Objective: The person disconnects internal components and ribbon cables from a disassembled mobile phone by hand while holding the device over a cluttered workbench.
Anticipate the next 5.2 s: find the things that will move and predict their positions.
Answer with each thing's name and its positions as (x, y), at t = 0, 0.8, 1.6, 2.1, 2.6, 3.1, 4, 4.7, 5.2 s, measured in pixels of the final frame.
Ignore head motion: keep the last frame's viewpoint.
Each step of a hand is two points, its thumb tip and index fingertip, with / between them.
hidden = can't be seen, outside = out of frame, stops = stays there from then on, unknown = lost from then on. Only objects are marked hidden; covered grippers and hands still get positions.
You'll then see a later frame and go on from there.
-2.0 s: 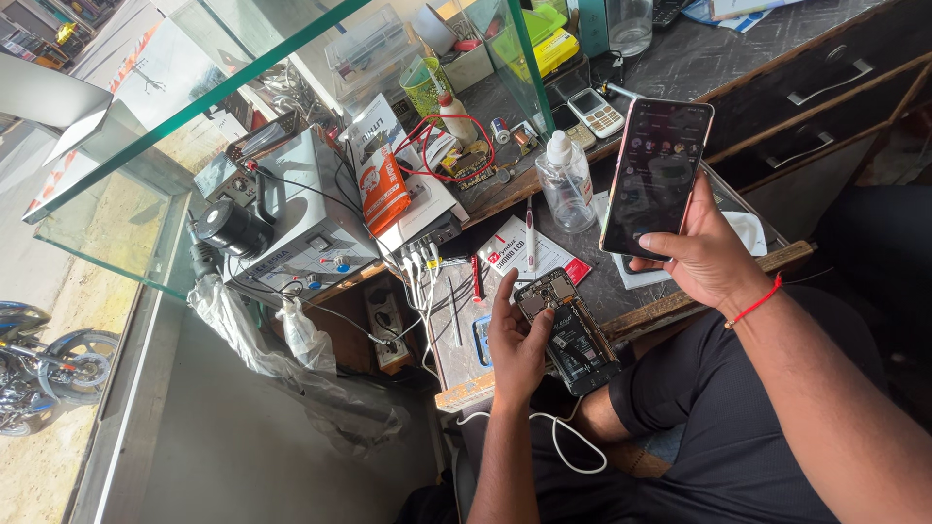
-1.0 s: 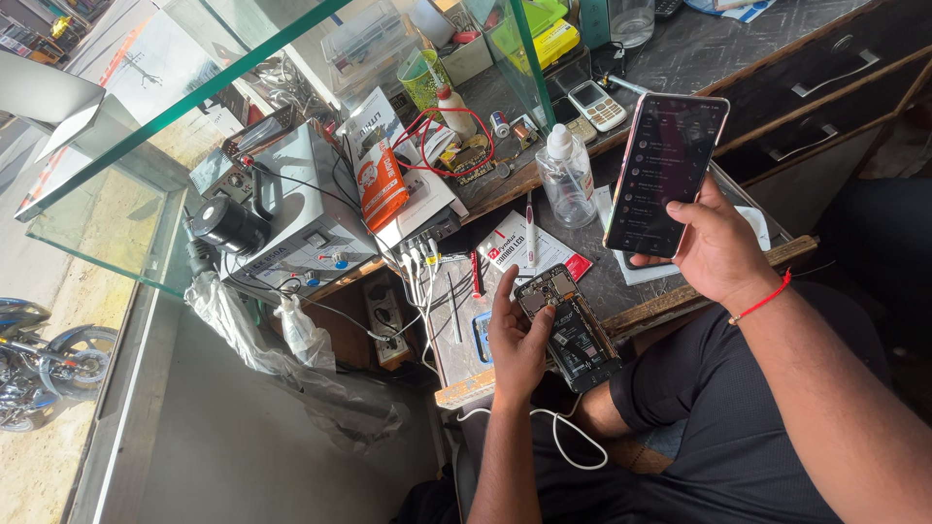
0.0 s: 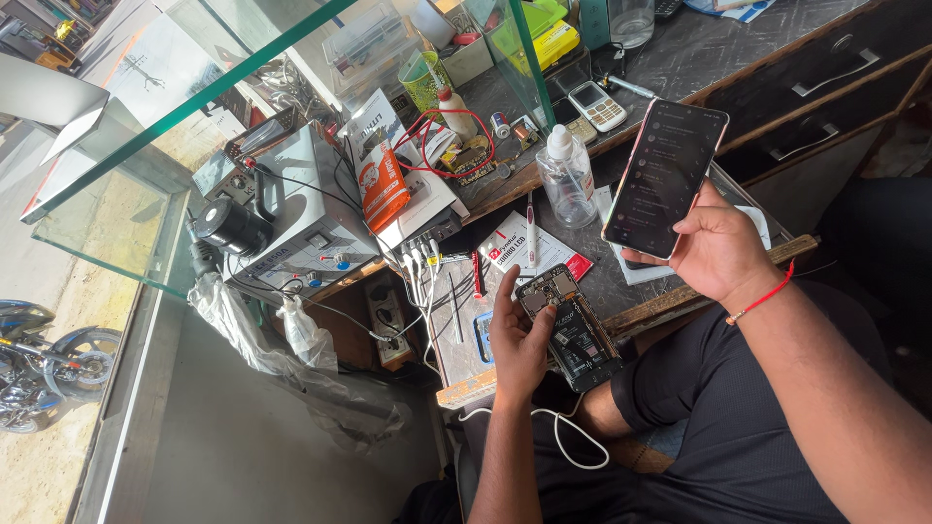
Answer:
smartphone in pink-edged case: (666, 178) (665, 174) (666, 178) (669, 182) (710, 195) (690, 169) (688, 164) (685, 165) (670, 175)
right hand: (679, 214)/(659, 163) (666, 225)/(663, 160) (701, 178)/(654, 175) (692, 187)/(662, 172) (784, 147)/(714, 159) (730, 170)/(680, 146) (674, 206)/(679, 166) (654, 217)/(679, 162) (701, 180)/(665, 162)

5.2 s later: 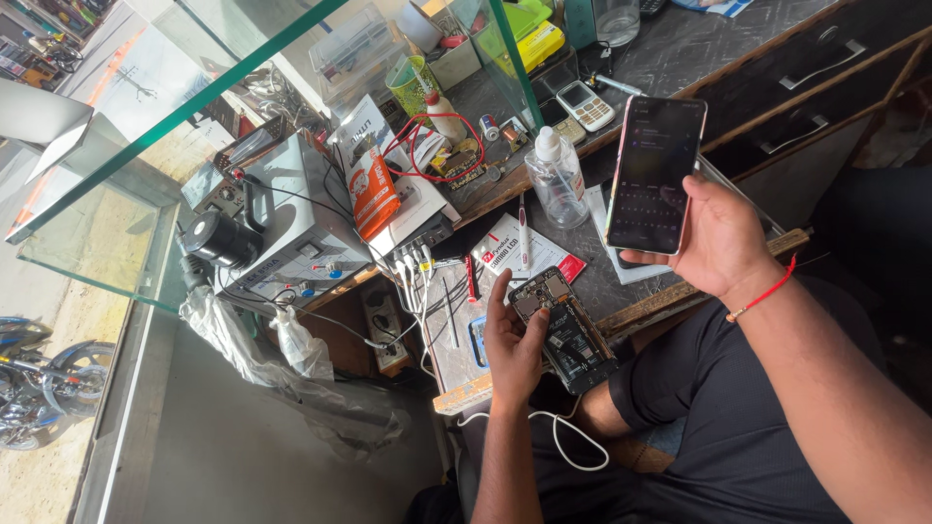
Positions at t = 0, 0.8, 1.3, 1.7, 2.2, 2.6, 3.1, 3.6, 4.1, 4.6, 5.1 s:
smartphone in pink-edged case: (657, 175) (687, 176) (678, 165) (679, 169) (687, 161) (686, 150) (701, 158) (726, 163) (725, 182) (719, 188) (671, 209)
right hand: (687, 179)/(651, 162) (737, 137)/(678, 147) (726, 153)/(661, 152) (684, 199)/(684, 156) (694, 182)/(686, 155) (664, 215)/(671, 159) (748, 153)/(669, 146) (800, 142)/(696, 154) (804, 145)/(695, 155) (786, 153)/(684, 174) (693, 182)/(667, 174)

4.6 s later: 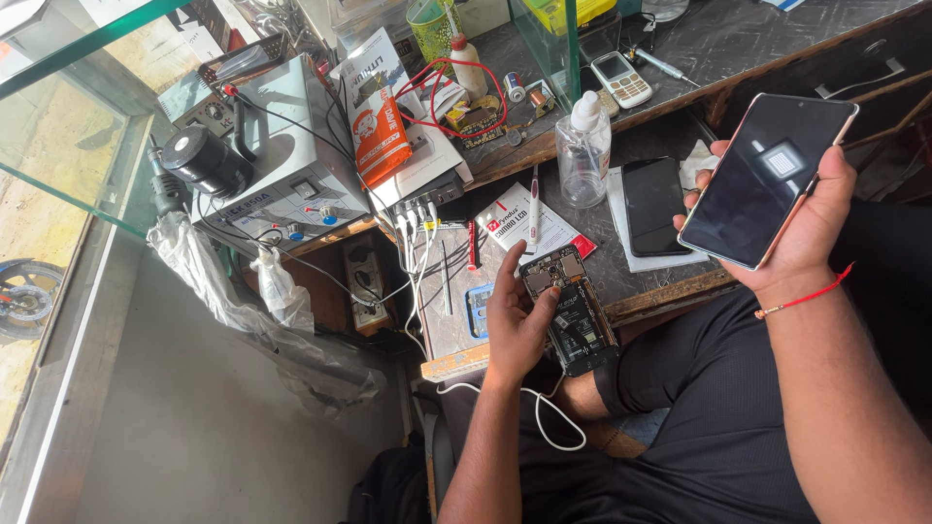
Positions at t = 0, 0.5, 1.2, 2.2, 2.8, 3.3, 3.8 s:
smartphone in pink-edged case: (767, 180) (706, 197) (668, 240) (651, 245) stops
left hand: (553, 291)/(522, 243) (554, 292)/(523, 243) (556, 291)/(524, 243) (552, 291)/(522, 242) (552, 294)/(524, 244) (550, 298)/(534, 248) (552, 301)/(542, 252)
right hand: (844, 153)/(726, 162) (732, 173)/(702, 160) (668, 230)/(685, 193) (625, 254)/(619, 230) (577, 296)/(567, 298) stops

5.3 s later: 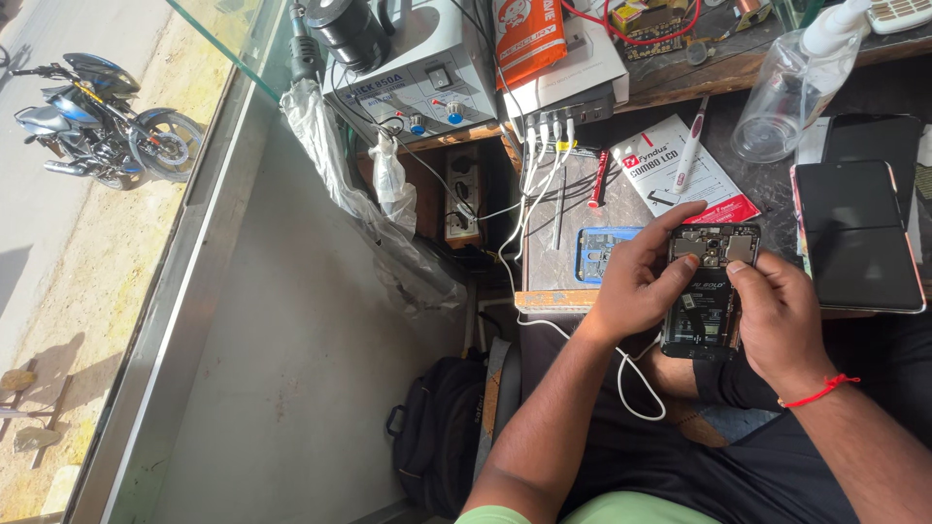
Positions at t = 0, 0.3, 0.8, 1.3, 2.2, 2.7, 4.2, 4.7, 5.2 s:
left hand: (693, 262)/(698, 209) (691, 262)/(695, 203) (693, 256)/(684, 199) stops
right hand: (733, 266)/(713, 265) (727, 268)/(715, 281) (723, 269)/(709, 280) (718, 271)/(711, 293) (721, 273)/(717, 297) (720, 275)/(721, 297) (721, 276)/(725, 303) stops

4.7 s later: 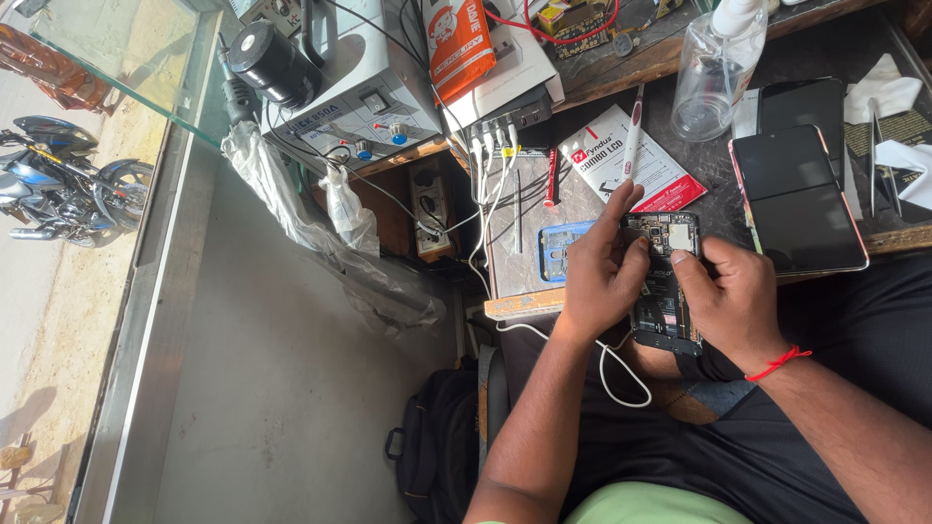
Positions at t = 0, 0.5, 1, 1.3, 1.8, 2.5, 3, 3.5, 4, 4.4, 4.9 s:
disassembled phone with exposed circuit board and battery: (664, 282) (665, 282) (664, 283) (664, 282) (664, 281) (664, 283) (665, 282) (669, 277) (709, 258) (825, 212) (781, 230)
left hand: (638, 246)/(623, 179) (642, 242)/(624, 182) (644, 244)/(621, 180) (645, 244)/(621, 180) (645, 243)/(620, 181) (645, 243)/(620, 182) (644, 244)/(622, 182) (636, 241)/(632, 191) (569, 221)/(562, 195) (589, 272)/(588, 233) (583, 261)/(575, 243)
right hand: (675, 254)/(680, 278) (676, 254)/(682, 281) (677, 255)/(682, 281) (677, 254)/(681, 282) (677, 254)/(681, 281) (678, 255)/(681, 281) (680, 255)/(682, 282) (694, 245)/(676, 250) (747, 226)/(722, 222) (877, 187)/(849, 186) (831, 193)/(804, 202)

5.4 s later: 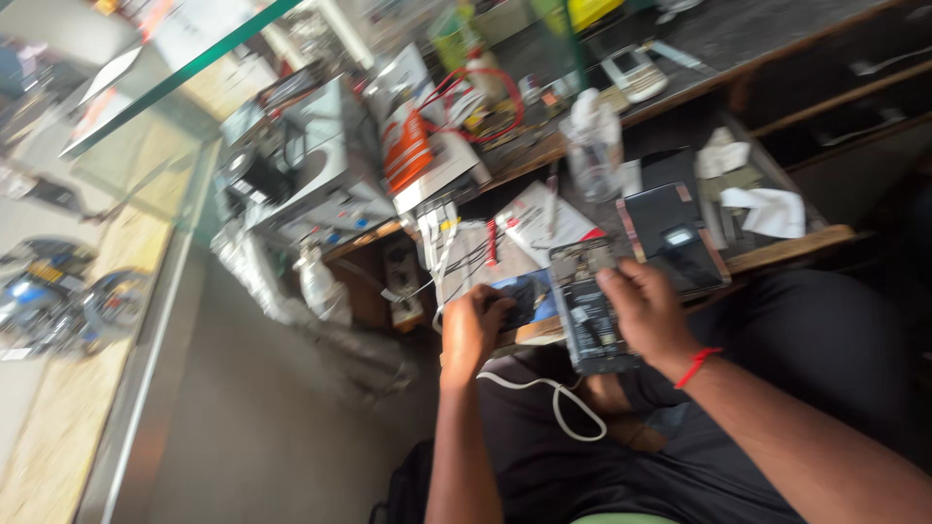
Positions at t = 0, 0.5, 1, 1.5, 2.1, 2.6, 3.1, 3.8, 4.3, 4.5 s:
disassembled phone with exposed circuit board and battery: (593, 307) (575, 316) (577, 312) (586, 320) (583, 323) (579, 326) (579, 327) (582, 335) (586, 343) (589, 348)
left hand: (508, 301)/(503, 297) (493, 293)/(490, 283) (484, 295)/(485, 285) (496, 305)/(490, 286) (553, 311)/(545, 282) (564, 302)/(552, 276) (568, 304)/(550, 272) (557, 296)/(548, 277) (560, 304)/(553, 291) (553, 300)/(553, 290)
right hand: (605, 274)/(607, 296) (579, 281)/(585, 303) (580, 282)/(578, 298) (592, 291)/(583, 302) (587, 293)/(588, 313) (583, 298)/(581, 316) (584, 299)/(581, 318) (576, 309)/(567, 308) stops

